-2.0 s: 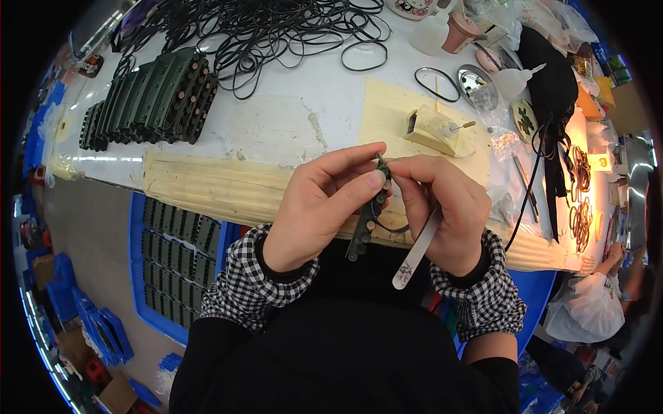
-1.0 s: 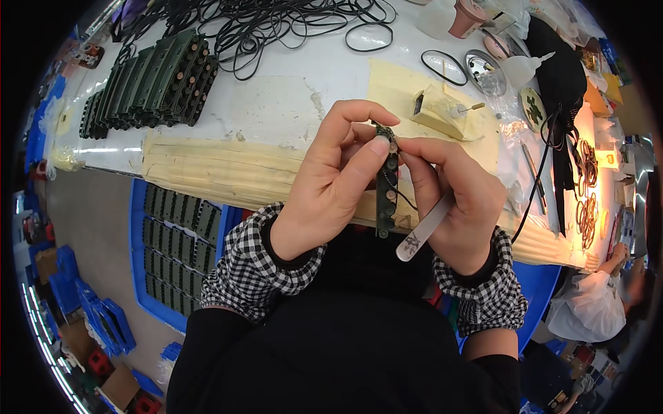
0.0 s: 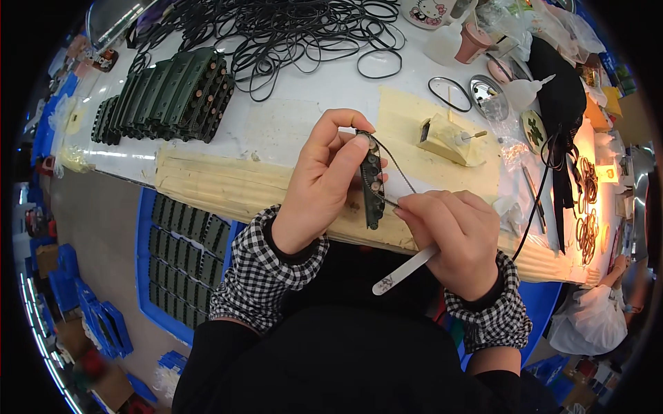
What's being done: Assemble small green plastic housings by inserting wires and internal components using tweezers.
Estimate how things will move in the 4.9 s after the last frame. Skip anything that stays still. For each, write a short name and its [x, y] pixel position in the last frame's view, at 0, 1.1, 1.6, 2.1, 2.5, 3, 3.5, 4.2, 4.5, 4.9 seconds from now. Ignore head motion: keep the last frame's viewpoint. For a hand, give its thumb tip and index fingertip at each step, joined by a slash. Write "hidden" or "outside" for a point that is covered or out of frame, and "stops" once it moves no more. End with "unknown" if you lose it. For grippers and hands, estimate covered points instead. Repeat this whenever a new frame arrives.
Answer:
green plastic housing with wheels: [372, 180] [376, 178] [379, 176] [378, 178] [377, 179] [379, 191] [396, 205] [385, 245] [381, 248] [384, 212]
black rubber track band: [397, 169] [392, 180] [389, 182] [387, 182] [387, 184] [389, 195] [405, 213] [390, 255] [387, 257] [380, 220]
metal tweezers: [412, 265] [436, 245] [396, 287] [436, 254] [436, 216] [476, 222] [450, 256] [489, 201] [474, 223] [467, 227]
left hand: [360, 141]/[369, 129] [369, 140]/[377, 124] [372, 139]/[380, 122] [368, 138]/[379, 121] [366, 140]/[375, 122] [371, 151]/[367, 112] [402, 174]/[395, 142] [401, 217]/[400, 210] [403, 222]/[394, 219] [393, 221]/[401, 195]
right hand: [405, 216]/[410, 204] [392, 227]/[397, 218] [382, 236]/[388, 230] [394, 225]/[397, 226] [386, 217]/[385, 223] [426, 195]/[423, 191] [418, 188]/[422, 169] [424, 218]/[415, 201] [420, 226]/[421, 212] [413, 216]/[420, 200]

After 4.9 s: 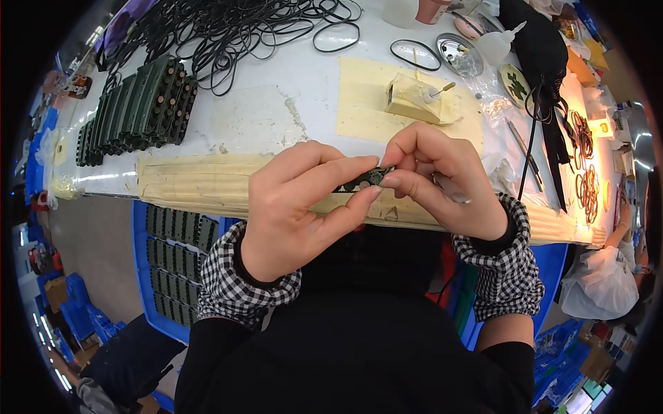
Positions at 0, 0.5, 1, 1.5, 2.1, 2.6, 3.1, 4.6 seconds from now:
green plastic housing with wheels: [352, 182] [351, 182] [352, 180] [358, 179] [360, 167] [359, 163] [360, 160] [357, 155]
black rubber track band: [349, 191] [348, 190] [349, 187] [355, 188] [355, 181] [353, 179] [357, 174] [352, 172]
metal tweezers: [448, 187] [440, 182] [440, 184] [443, 194] [471, 219] [422, 219] [409, 226] [417, 217]
left hand: [363, 191]/[366, 162] [359, 186]/[361, 163] [356, 181]/[359, 158] [359, 183]/[357, 161] [350, 176]/[348, 158] [357, 170]/[347, 154] [357, 167]/[350, 149] [356, 161]/[346, 145]
right hand: [384, 183]/[390, 165] [384, 175]/[384, 162] [384, 174]/[384, 158] [385, 177]/[387, 158] [509, 218]/[429, 201] [390, 202]/[397, 178] [383, 197]/[382, 175] [386, 188]/[390, 175]

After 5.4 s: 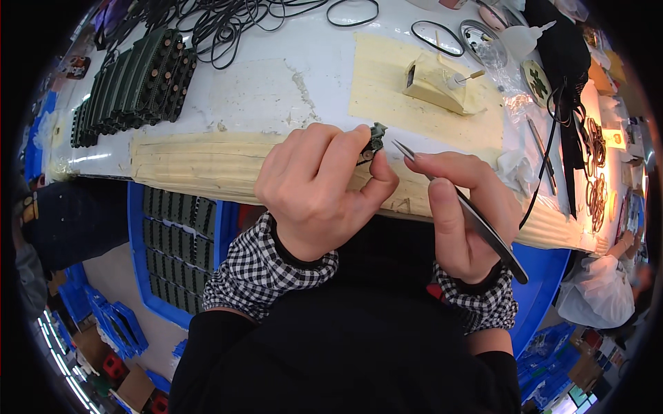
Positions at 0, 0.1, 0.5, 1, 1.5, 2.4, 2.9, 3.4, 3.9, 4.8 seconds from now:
green plastic housing with wheels: [370, 148] [370, 147] [372, 148] [375, 151] [374, 171] [376, 181] [375, 161] [406, 140] [396, 135] [389, 135]
black rubber track band: [365, 162] [365, 162] [366, 164] [369, 166] [367, 182] [369, 194] [369, 176] [398, 153] [389, 145] [381, 148]
metal tweezers: [464, 207] [457, 203] [451, 208] [443, 219] [451, 178] [462, 184] [471, 206] [541, 150] [546, 156] [512, 131]
glue needle with wooden handle: [472, 76] [472, 76] [472, 76] [472, 76] [472, 76] [472, 76] [472, 76] [472, 76] [495, 88] [481, 73]
left hand: [371, 150]/[362, 131] [370, 149]/[360, 132] [373, 152]/[364, 133] [376, 158]/[369, 135] [379, 176]/[372, 157] [367, 186]/[371, 162] [367, 169]/[367, 148] [393, 148]/[397, 126] [390, 141]/[390, 120] [392, 143]/[388, 119]
right hand: [421, 180]/[423, 163] [419, 180]/[420, 161] [411, 181]/[411, 163] [407, 183]/[407, 166] [404, 170]/[409, 151] [415, 183]/[421, 163] [430, 195]/[423, 171] [514, 93]/[515, 84] [511, 92]/[513, 84] [488, 70]/[498, 73]

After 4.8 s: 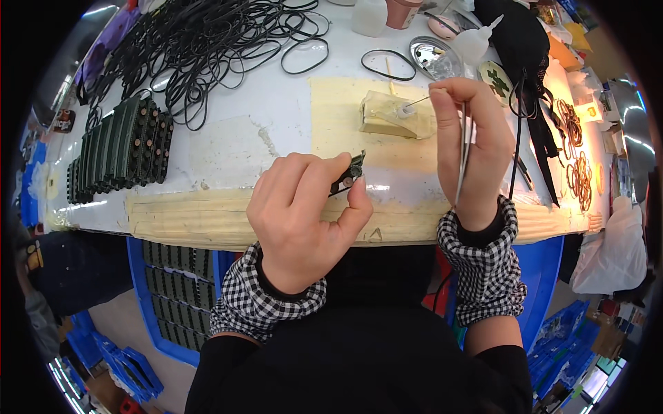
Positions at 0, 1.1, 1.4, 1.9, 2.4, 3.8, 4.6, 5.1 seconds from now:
green plastic housing with wheels: [347, 177] [345, 159] [346, 161] [354, 167] [346, 190] [351, 198] [340, 179] [344, 163]
black rubber track band: [341, 190] [343, 222] [346, 224] [357, 223] [350, 216] [350, 224] [336, 222] [358, 171]
metal tweezers: [464, 148] [422, 222] [417, 228] [418, 241] [454, 213] [438, 211] [421, 212] [425, 201]
glue needle with wooden handle: [426, 98] [411, 98] stops
left hand: [351, 183]/[343, 163] [352, 177]/[341, 135] [356, 178]/[342, 138] [363, 186]/[350, 150] [353, 184]/[349, 153] [356, 198]/[359, 171] [344, 193]/[343, 162] [342, 180]/[345, 155]
right hand: [433, 93]/[443, 93] [372, 210]/[388, 171] [368, 204]/[382, 170] [367, 198]/[373, 172] [406, 202]/[403, 179] [396, 204]/[398, 196] [374, 205]/[381, 191] [378, 189]/[385, 178]

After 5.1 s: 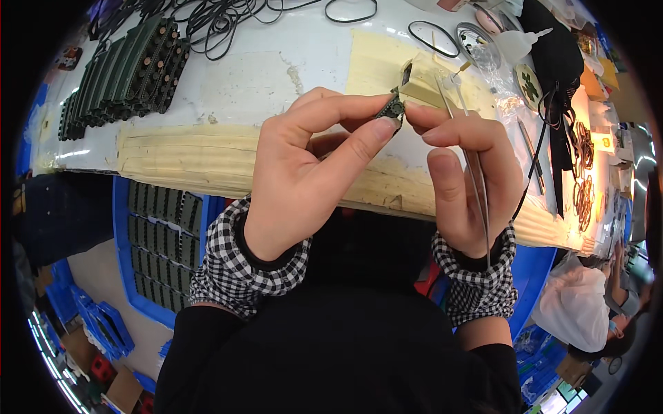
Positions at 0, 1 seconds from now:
green plastic housing with wheels: [385, 114] [403, 138]
black rubber track band: [399, 125] [410, 151]
metal tweezers: [471, 169] [489, 151]
left hand: [381, 131]/[387, 106] [389, 144]/[402, 108]
right hand: [424, 145]/[432, 136] [450, 116]/[437, 94]

